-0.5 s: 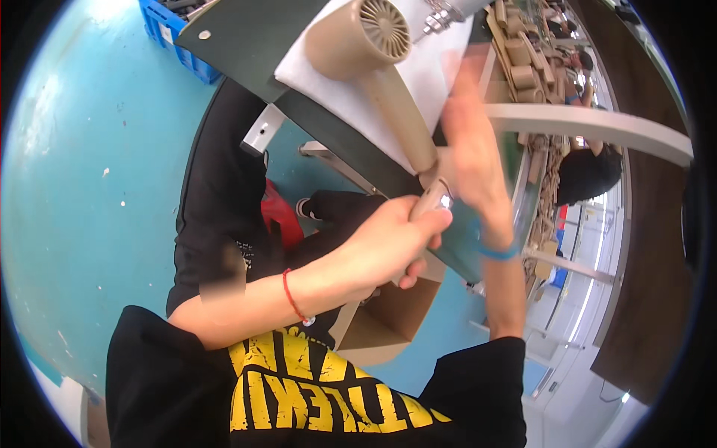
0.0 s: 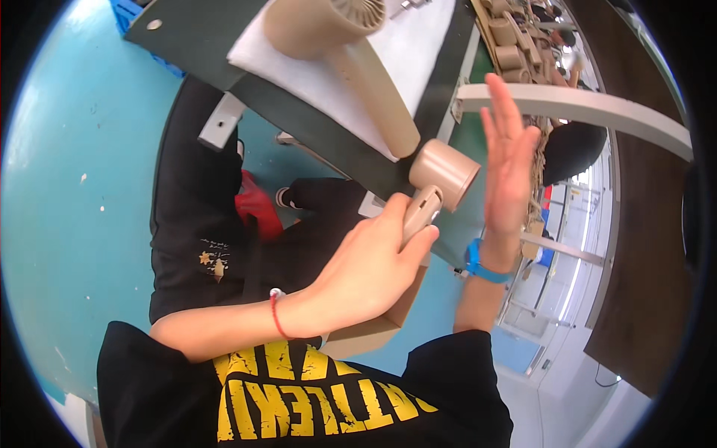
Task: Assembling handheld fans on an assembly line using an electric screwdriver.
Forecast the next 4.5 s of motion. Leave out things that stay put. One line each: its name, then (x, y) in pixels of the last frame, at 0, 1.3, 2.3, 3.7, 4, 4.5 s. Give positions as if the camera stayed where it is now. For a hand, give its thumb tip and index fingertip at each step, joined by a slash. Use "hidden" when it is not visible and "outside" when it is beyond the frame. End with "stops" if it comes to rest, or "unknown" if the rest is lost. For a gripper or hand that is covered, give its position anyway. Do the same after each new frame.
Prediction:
beige handheld fan: (427, 202) (424, 192) (428, 173) (457, 237) (497, 221) (500, 239)
left hand: (431, 233)/(413, 225) (440, 213)/(428, 226) (442, 186)/(419, 212) (456, 263)/(416, 272) (470, 238)/(453, 286) (486, 255)/(462, 296)
right hand: (568, 143)/(533, 84) (481, 113)/(458, 65) (478, 100)/(422, 71) (579, 220)/(527, 176) (521, 266)/(539, 178) (507, 271)/(529, 199)

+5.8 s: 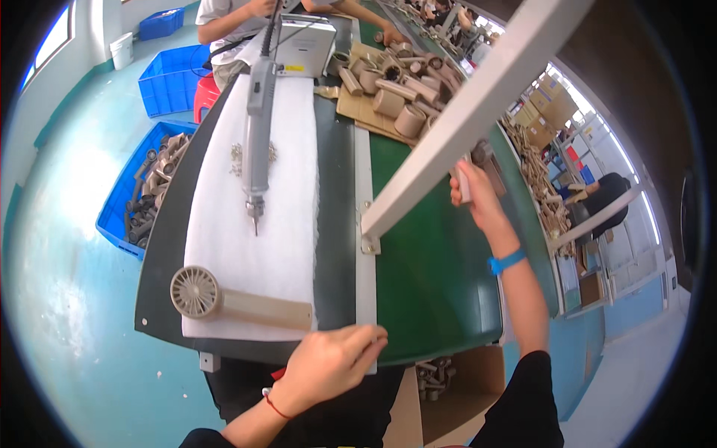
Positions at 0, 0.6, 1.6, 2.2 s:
beige handheld fan: (237, 305) (237, 305) (332, 331) (354, 355)
left hand: (380, 342)/(379, 336) (387, 360)/(384, 354) (306, 355)/(275, 259) (320, 365)/(298, 274)
right hand: (463, 157)/(452, 167) (488, 116)/(486, 109) (377, 372)/(378, 333) (391, 405)/(407, 354)

